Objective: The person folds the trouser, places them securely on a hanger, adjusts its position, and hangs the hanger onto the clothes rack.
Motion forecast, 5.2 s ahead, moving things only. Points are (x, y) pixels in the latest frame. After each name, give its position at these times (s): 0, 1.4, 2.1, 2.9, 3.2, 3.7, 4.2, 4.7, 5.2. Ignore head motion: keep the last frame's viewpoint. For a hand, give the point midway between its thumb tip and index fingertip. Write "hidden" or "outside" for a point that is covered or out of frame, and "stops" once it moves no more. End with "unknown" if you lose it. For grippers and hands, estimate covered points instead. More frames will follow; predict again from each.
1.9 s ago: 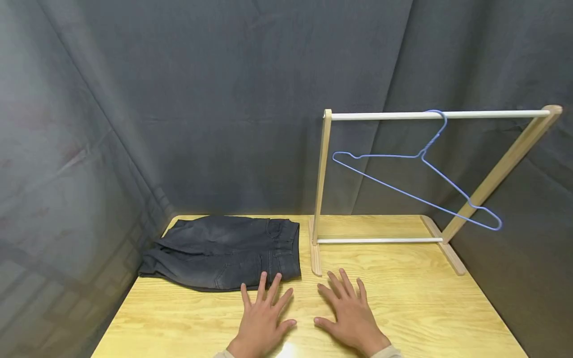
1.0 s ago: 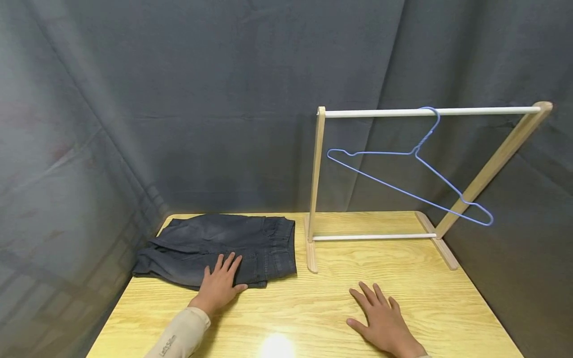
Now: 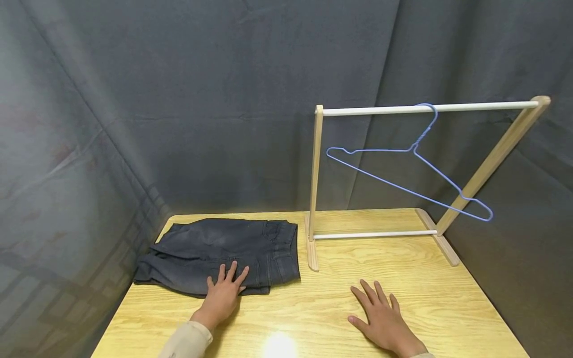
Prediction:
dark grey denim trousers: (221, 256) (226, 274) stops
left hand: (247, 282) (255, 307) (258, 307) (259, 308) (259, 311) (260, 313) (262, 316) (262, 316) (238, 312)
right hand: (354, 305) (311, 297) (299, 287) (297, 270) (299, 267) (299, 267) (301, 267) (300, 273) (301, 275)

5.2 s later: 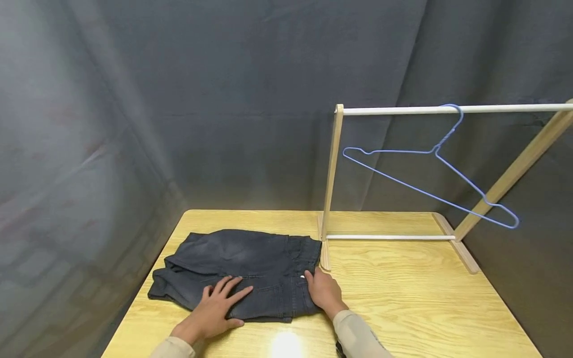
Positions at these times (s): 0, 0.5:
left hand: (251, 308) (200, 269)

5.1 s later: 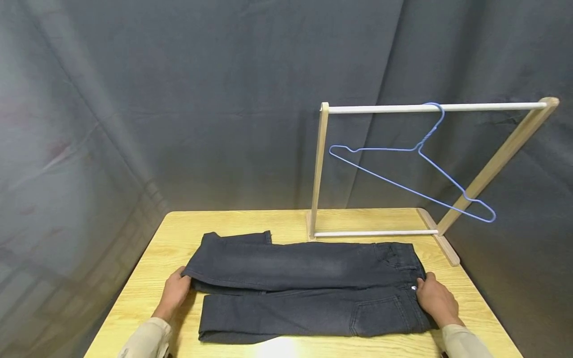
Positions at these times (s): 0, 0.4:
left hand: (189, 275) (176, 270)

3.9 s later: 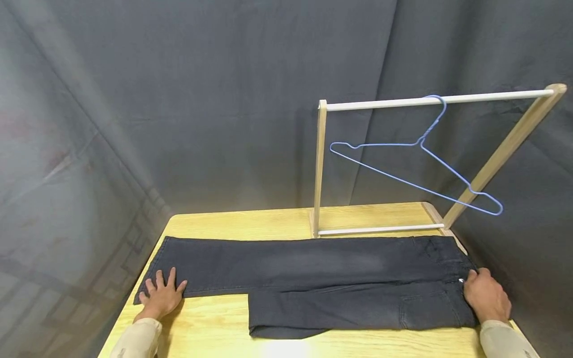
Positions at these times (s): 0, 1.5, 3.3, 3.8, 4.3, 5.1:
right hand: (489, 277) (418, 276) (367, 284) (344, 301) (302, 303) (323, 294)

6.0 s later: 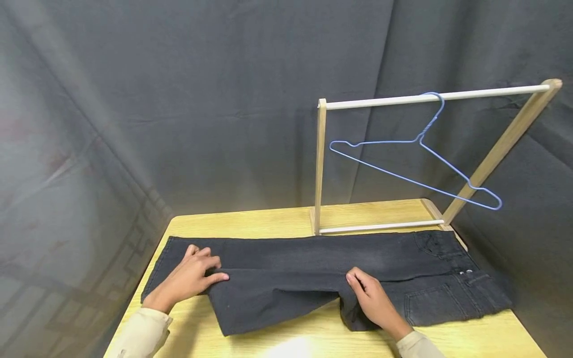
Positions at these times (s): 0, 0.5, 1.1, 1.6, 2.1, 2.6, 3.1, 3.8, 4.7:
left hand: (225, 284) (213, 295) (206, 291) (204, 262) (223, 293) (214, 273) (192, 256) (136, 251) (122, 258)
right hand: (353, 286) (363, 297) (362, 297) (361, 279) (365, 278) (381, 280) (393, 289) (413, 288) (462, 277)

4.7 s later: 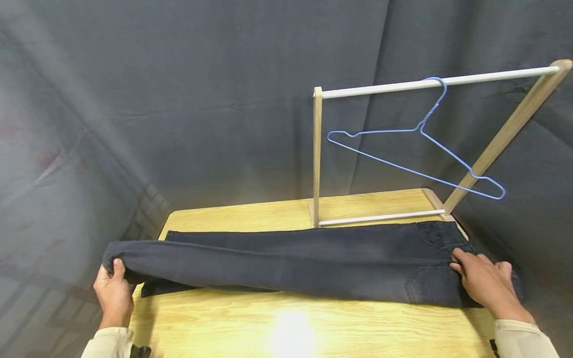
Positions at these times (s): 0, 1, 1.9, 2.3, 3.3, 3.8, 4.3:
right hand: (463, 268) (456, 260) (434, 216) (432, 227) (457, 252) (448, 240) (421, 241)

